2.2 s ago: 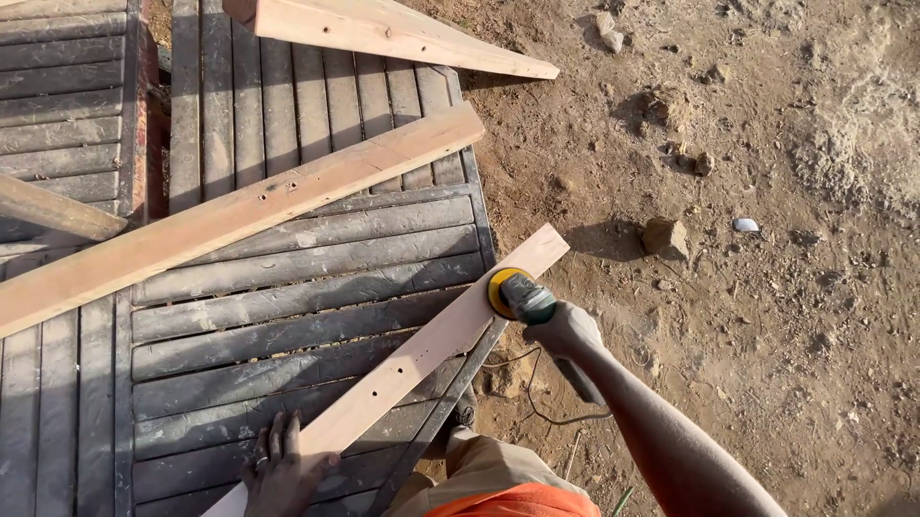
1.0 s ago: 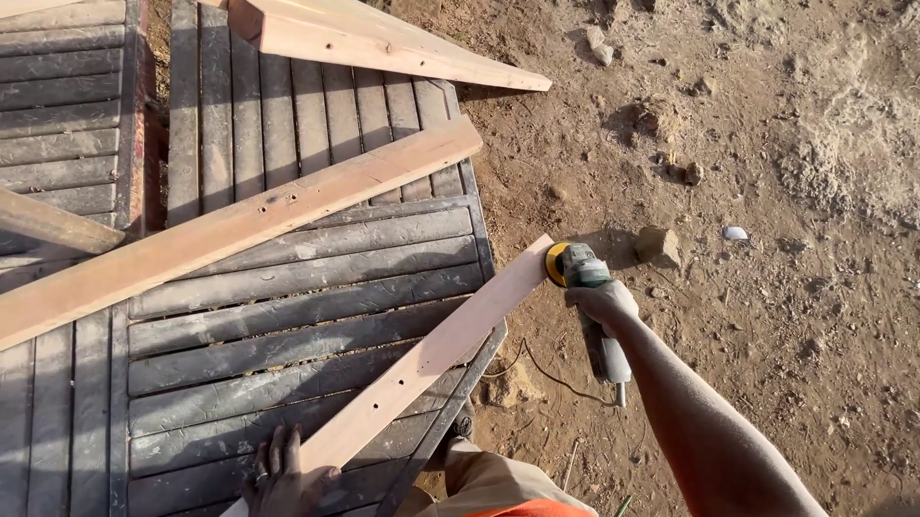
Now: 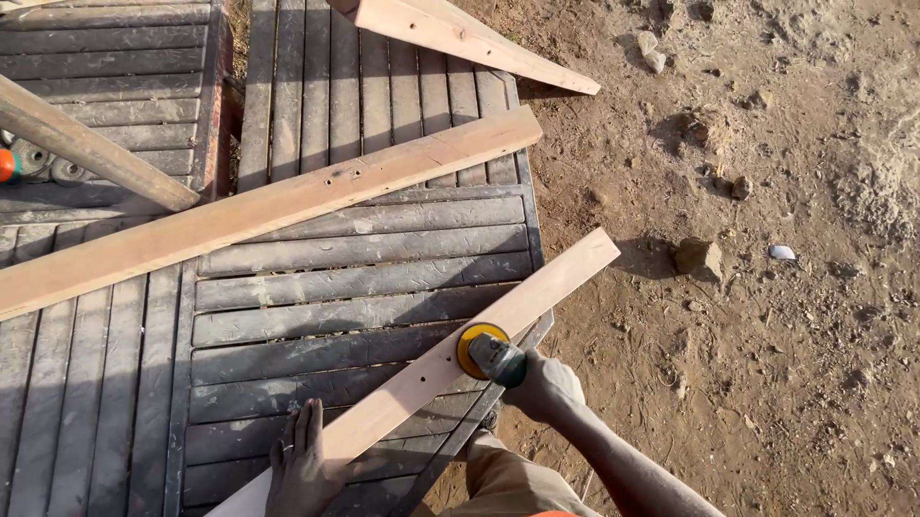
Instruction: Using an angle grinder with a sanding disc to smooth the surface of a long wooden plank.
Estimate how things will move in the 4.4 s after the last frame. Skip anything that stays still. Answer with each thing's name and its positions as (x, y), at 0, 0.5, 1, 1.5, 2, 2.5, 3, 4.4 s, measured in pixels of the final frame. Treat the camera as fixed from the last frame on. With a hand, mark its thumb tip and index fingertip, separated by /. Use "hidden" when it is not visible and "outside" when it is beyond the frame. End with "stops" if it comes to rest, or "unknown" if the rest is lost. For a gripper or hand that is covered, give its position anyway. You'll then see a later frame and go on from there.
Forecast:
angle grinder with yellow sanding disc: (520, 373) (424, 445) (474, 413) (369, 506) outside (498, 420) (474, 440) (469, 392)
long pale wooden plank with drilled holes: (402, 395) (340, 436) (318, 455) (313, 458) (317, 456) (329, 446) stops
left hand: (359, 464)/(312, 401) outside/(185, 503) outside/(194, 502) outside/(183, 503) stops
right hand: (501, 398)/(524, 367) (416, 464)/(431, 433) (440, 426)/(476, 414) outside/(376, 500) outside (461, 441)/(495, 429) (445, 457)/(467, 446) (441, 404)/(465, 397)

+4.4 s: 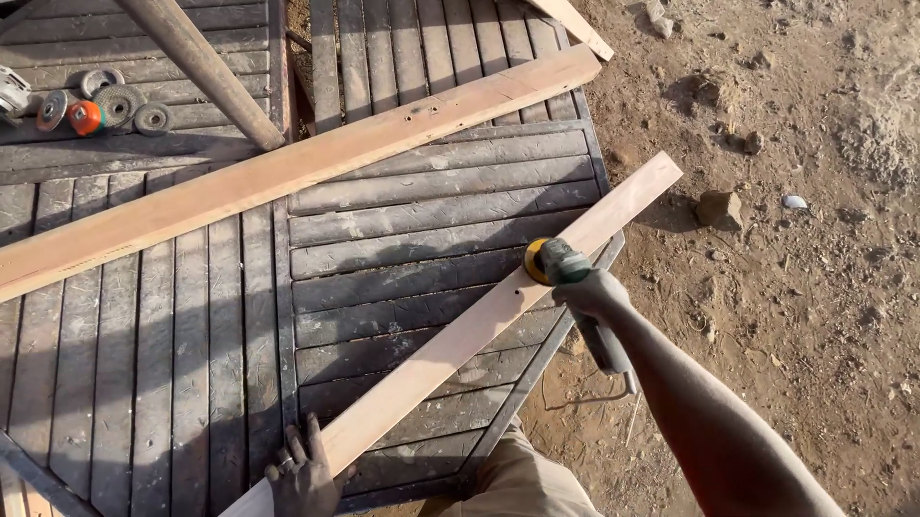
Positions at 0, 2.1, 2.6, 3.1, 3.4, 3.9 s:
angle grinder with yellow sanding disc: (578, 290) (457, 422) (520, 375) (584, 314) (489, 399) (571, 320)
long pale wooden plank with drilled holes: (424, 371) hidden hidden (495, 329) (514, 327) (509, 324)
right hand: (555, 301)/(571, 298) (437, 444)/(444, 440) (502, 397)/(511, 377) (560, 333)/(580, 325) (483, 425)/(499, 396) (543, 339)/(563, 335)

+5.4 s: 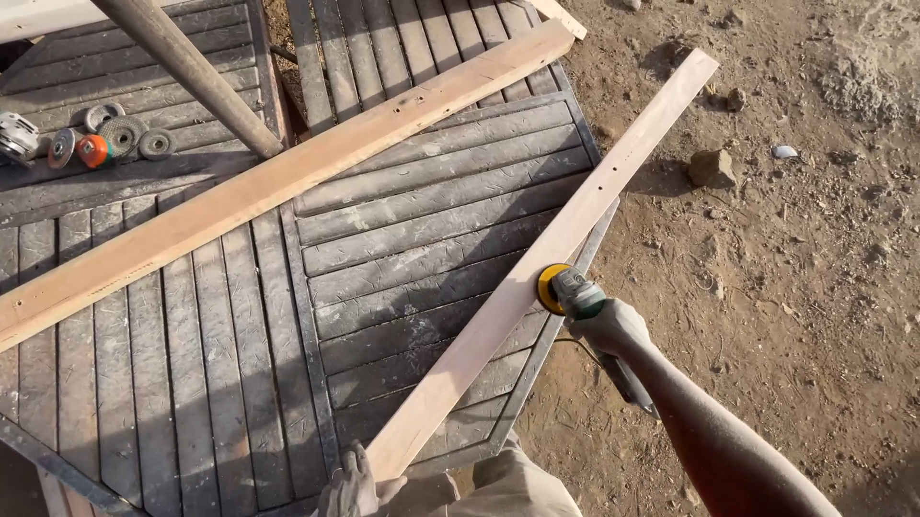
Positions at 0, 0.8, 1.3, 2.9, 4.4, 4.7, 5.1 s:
angle grinder with yellow sanding disc: (594, 319) (547, 343) (590, 258) (463, 436) (469, 492) (430, 513) outside
long pale wooden plank with drilled holes: (515, 293) (529, 285) (527, 280) (486, 333) hidden (493, 337) (492, 330)
left hand: (408, 475)/(355, 435) (411, 469)/(358, 438) (408, 471)/(356, 435) outside unknown
right hand: (572, 336)/(589, 326) (534, 367)/(543, 346) (564, 278)/(583, 270) (440, 463)/(465, 444) outside/(472, 502) outside/(436, 513) outside

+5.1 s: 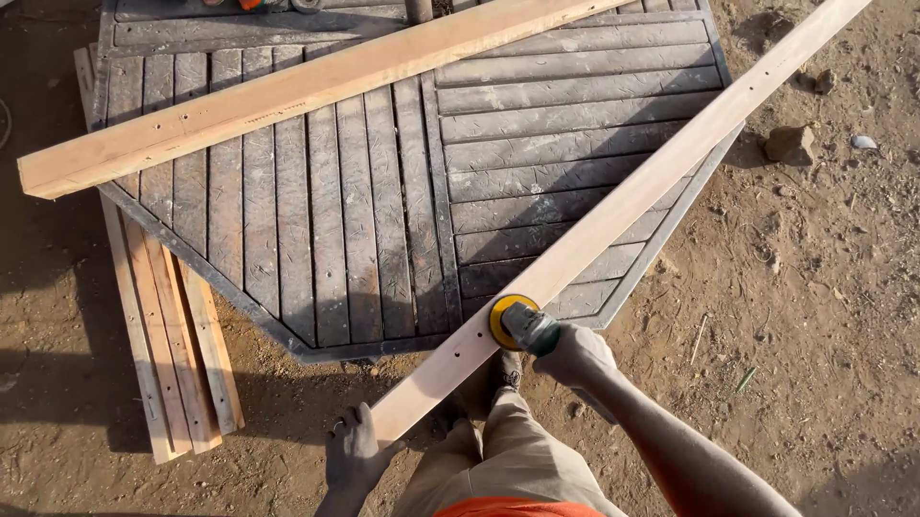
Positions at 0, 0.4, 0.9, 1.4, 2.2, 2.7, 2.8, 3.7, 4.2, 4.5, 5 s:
angle grinder with yellow sanding disc: (551, 345) (556, 337) (435, 429) (445, 446) (400, 501) (442, 434) (398, 469) (476, 361) (414, 461) (532, 379) (486, 461)
long pale wooden plank with drilled holes: (618, 213) (623, 212) (597, 232) (598, 234) (577, 247) (572, 249) (571, 249) (579, 243) (578, 242) (571, 253) (567, 255)
left hand: (413, 443)/(361, 408) (367, 415)/(356, 410) (286, 410)/(319, 415) (281, 423)/(350, 408) (300, 383)/(362, 411) (296, 384)/(354, 407) (294, 383)/(351, 410) (295, 382)/(350, 408) (300, 380)/(358, 403) (303, 379)/(362, 401) (365, 408)/(384, 403)
right hand: (540, 368)/(549, 348) (535, 358)/(556, 349) (428, 454)/(450, 424) (432, 472)/(460, 447) (405, 516)/(420, 490) (433, 459)/(454, 438) (403, 481)/(416, 459) (461, 388)/(487, 376) (414, 476)/(432, 453) (500, 398)/(526, 393) (462, 488)/(488, 462)

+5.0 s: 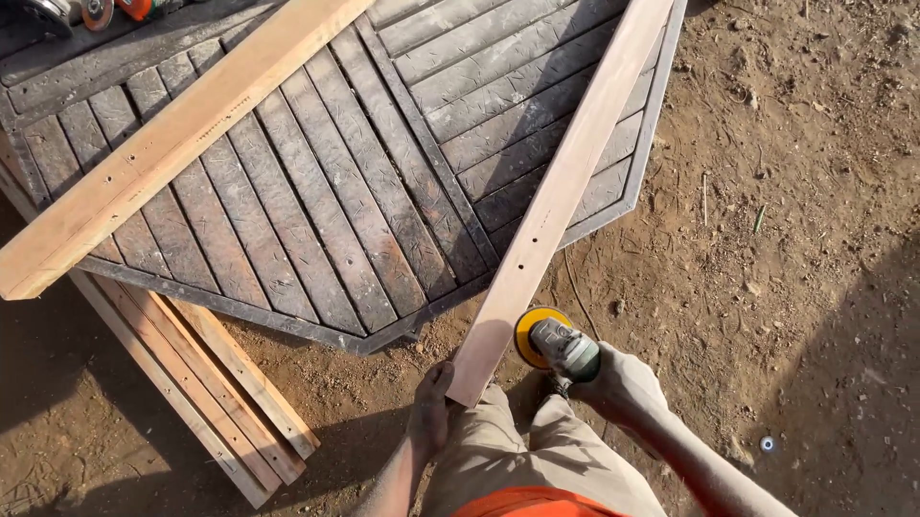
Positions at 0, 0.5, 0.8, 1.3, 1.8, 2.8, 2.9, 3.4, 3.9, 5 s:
angle grinder with yellow sanding disc: (586, 365) (629, 332) (575, 295) (532, 344) (517, 406) (649, 154) (656, 126) (647, 126) (620, 143) outside
long pale wooden plank with drilled holes: (586, 141) (564, 142) (566, 144) (569, 146) (570, 147) (582, 119) (582, 111) (609, 70) (608, 46) outside
left hand: (447, 366)/(460, 357) (445, 354)/(474, 373) (447, 362)/(471, 368) (396, 372)/(455, 385) (393, 373)/(459, 381) (425, 366)/(468, 376) (427, 370)/(454, 379) (524, 299)/(484, 292) (545, 252)/(509, 225) (589, 152)/(544, 133)
right hand: (575, 396)/(587, 366) (603, 353)/(621, 342) (559, 324)/(574, 305) (525, 374)/(541, 345) (534, 421)/(533, 391) (631, 183)/(646, 173) (644, 155)/(658, 143) (645, 152)/(651, 132) (631, 164)/(631, 146) (694, 14)/(699, 9)

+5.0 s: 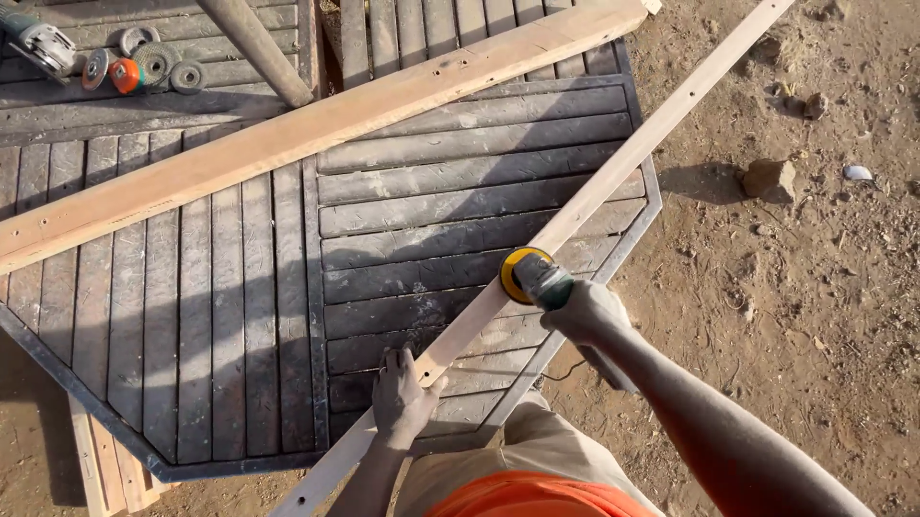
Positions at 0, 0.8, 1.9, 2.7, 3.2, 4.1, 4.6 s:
angle grinder with yellow sanding disc: (558, 299) (560, 312) (695, 167) (729, 115) (733, 107) (782, 138) (703, 229)
long pale wooden plank with drilled holes: (558, 233) (566, 226) (554, 233) (555, 231) (574, 212) (575, 228) (501, 316)
left hand: (443, 381)/(406, 347) (442, 377)/(407, 348) (448, 371)/(409, 345) (443, 378)/(407, 346) (531, 294)/(498, 258) (523, 299)/(508, 270) (429, 421)/(405, 397)
right hand: (545, 327)/(566, 313) (558, 331)/(566, 311) (668, 189)/(683, 184) (713, 134)/(720, 124) (717, 128)/(726, 122) (756, 158)/(776, 149) (685, 250)/(694, 245)

